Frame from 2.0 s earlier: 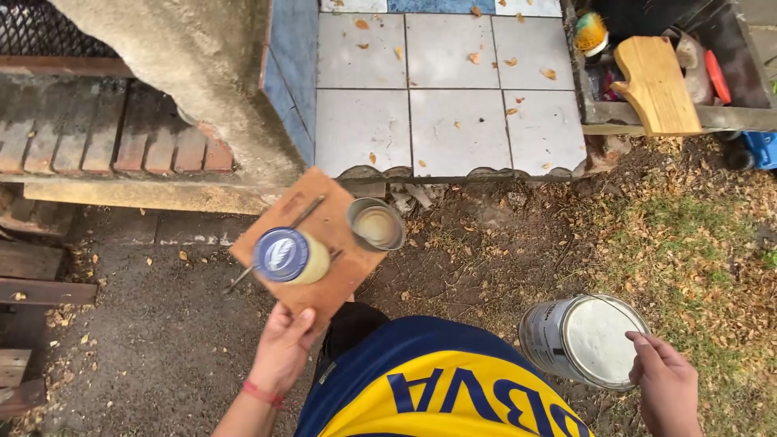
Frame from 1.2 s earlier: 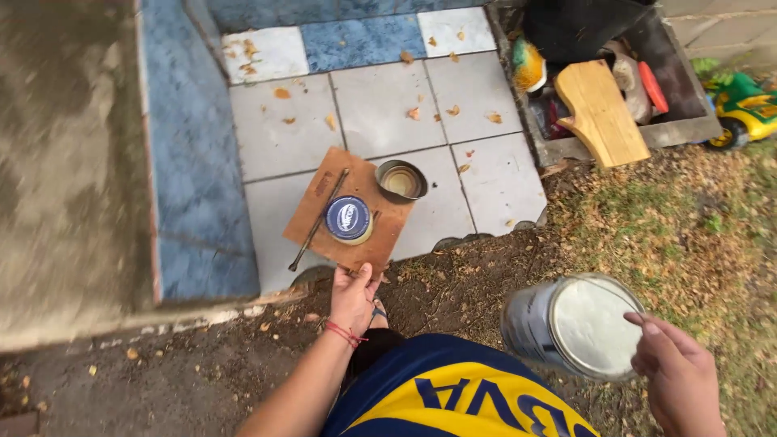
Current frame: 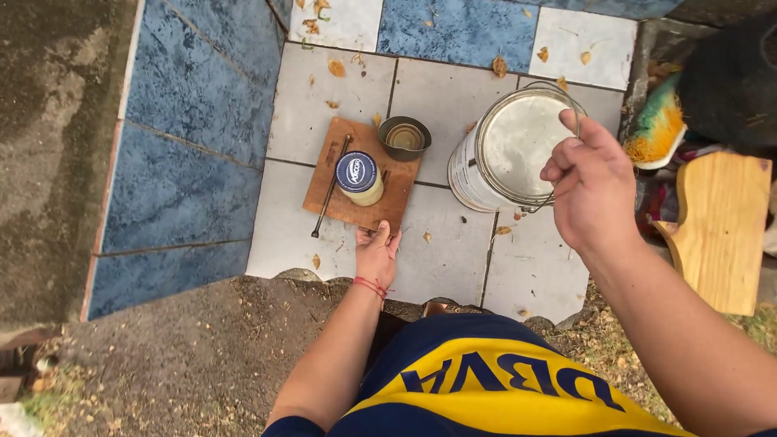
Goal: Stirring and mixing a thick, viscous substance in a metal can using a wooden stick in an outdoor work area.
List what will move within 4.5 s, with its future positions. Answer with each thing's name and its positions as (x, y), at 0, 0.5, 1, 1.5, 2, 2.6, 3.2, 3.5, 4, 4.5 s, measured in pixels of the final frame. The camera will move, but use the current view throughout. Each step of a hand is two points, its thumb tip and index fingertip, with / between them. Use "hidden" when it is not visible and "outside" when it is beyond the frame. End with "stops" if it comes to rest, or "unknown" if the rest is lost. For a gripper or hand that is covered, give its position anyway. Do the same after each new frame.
glass jar with blue lid: (359, 177) (369, 190) stops
thin metal rod tool: (331, 186) (344, 197) stops
large white paint can: (516, 152) (537, 150) (537, 152) (526, 157) (530, 157) (519, 165) stops
left hand: (384, 222)/(374, 220) (393, 232)/(394, 235) (416, 278)/(410, 266) (366, 281)/(371, 262) (345, 296)/(358, 282) (386, 302)/(397, 285) (354, 311)/(368, 297) (353, 311)/(366, 296) (355, 309)/(368, 295) (349, 303)/(357, 285)
right hand: (570, 143)/(566, 114) (603, 133)/(585, 106) (610, 137)/(601, 126) (599, 178)/(623, 169) (593, 166)/(608, 147) (562, 175)/(574, 158) (528, 196)/(530, 196) (523, 211)/(520, 198) (520, 200)/(518, 199) (531, 235)/(526, 225)

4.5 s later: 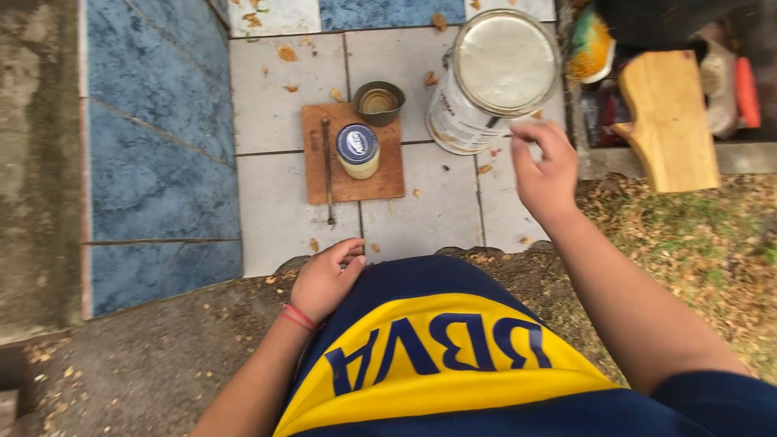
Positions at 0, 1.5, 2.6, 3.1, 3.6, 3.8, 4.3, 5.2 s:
thin metal rod tool: (328, 171) (537, 163) (539, 116) (534, 115) (527, 114) (524, 113) (518, 132) (520, 264)
left hand: (362, 259)/(364, 244) (467, 139)/(473, 118) (485, 142)/(514, 68) (481, 139)/(513, 66) (484, 140)/(513, 69) (485, 138)/(515, 70) (485, 139)/(516, 68) (521, 106)/(514, 39)
right hand: (517, 139)/(511, 128) (569, 173)/(549, 164) (556, 102)/(545, 100) unknown

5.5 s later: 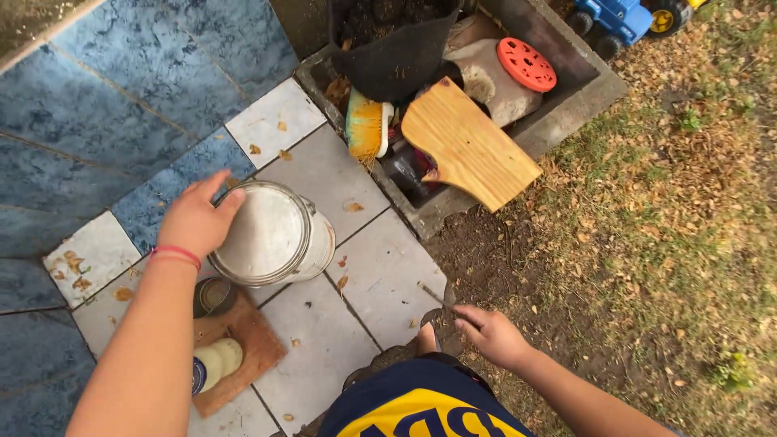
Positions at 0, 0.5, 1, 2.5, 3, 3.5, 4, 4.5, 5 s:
thin metal rod tool: (447, 306) (439, 287) (315, 332) (198, 360) stops
black fabric pot with soil: (388, 42) (388, 42) (388, 42) (376, 41) (375, 60) (378, 61) (387, 41) (278, 97) (265, 147)
garden trowel with green handle: hidden hidden hidden hidden hidden hidden hidden (425, 25) (404, 65)
left hand: (242, 197)/(234, 182) (199, 248)/(197, 235) (280, 426)/(271, 420) unknown
right hand: (458, 324)/(451, 310) (452, 296)/(443, 283) (239, 430)/(241, 432) outside/(460, 16) (445, 36)/(455, 62) (431, 15)/(452, 32) outside/(465, 9) (335, 5)/(366, 29) (358, 65)/(354, 84)

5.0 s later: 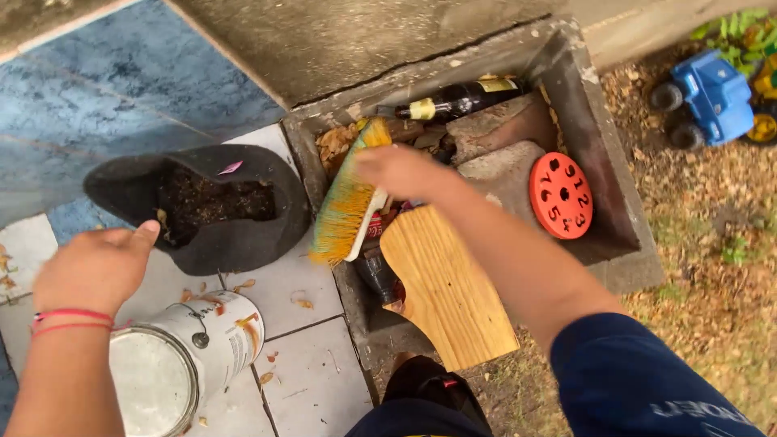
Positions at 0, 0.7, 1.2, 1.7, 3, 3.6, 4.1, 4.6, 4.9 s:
garden trowel with green handle: (414, 170) (393, 168) (419, 94) (440, 226) outside outside outside (309, 430) (307, 435)
right hand: (351, 170)/(347, 172) (389, 172)/(385, 161) (444, 59)/(438, 48) (457, 262)/(461, 233) outside outside outside outside outside

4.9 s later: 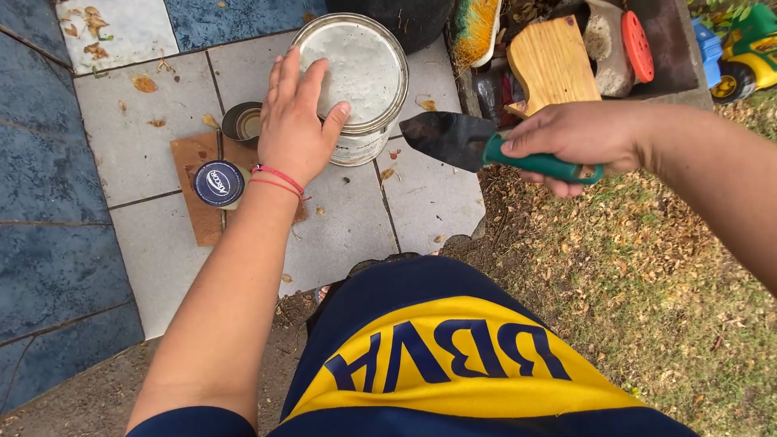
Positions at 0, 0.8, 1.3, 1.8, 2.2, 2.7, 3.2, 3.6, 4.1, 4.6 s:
garden trowel with green handle: (495, 148) hidden hidden (513, 252) (530, 167) (507, 126) (474, 109) (466, 100) (452, 81) (436, 74)
left hand: (343, 104)/(325, 64) (327, 179)/(313, 134) (324, 190)/(310, 145) (324, 172)/(303, 130) (327, 151)/(306, 105) (332, 131)/(310, 85) (336, 117)/(315, 71) (337, 114)/(316, 68) (326, 127)/(315, 129) (322, 161)/(310, 153)

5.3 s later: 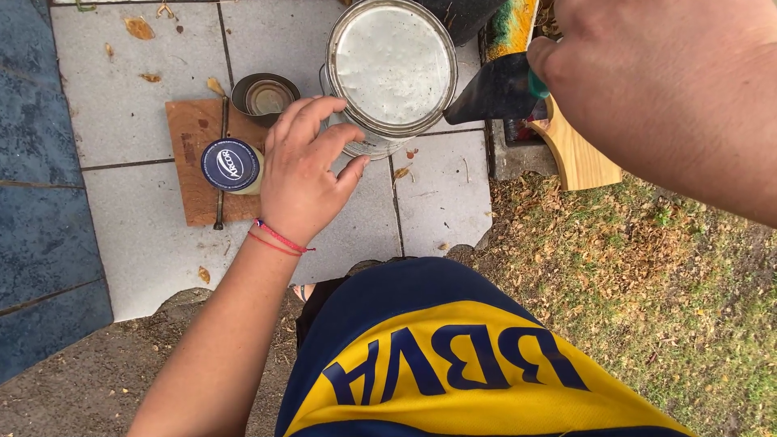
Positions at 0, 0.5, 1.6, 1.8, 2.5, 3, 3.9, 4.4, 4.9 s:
garden trowel with green handle: (517, 85) (517, 82) (538, 127) (528, 135) (475, 151) (543, 138) (593, 47) (576, 71) (565, 100)
left hand: (362, 158)/(358, 140) (381, 153)/(372, 96) (401, 130)/(384, 63) (401, 131)/(379, 63) (398, 132)/(371, 56) (410, 94)/(377, 33) (469, 44)/outside (502, 132)/(492, 106) (318, 33)/(295, 35)
right hand: (634, 61)/(604, 70) (636, 66)/(585, 70) (625, 158)/(547, 102) (595, 167)/(549, 121) (505, 178)/(495, 139) (590, 174)/(570, 116) (598, 77)/(594, 46) (585, 98)/(575, 62) (593, 128)/(580, 81)

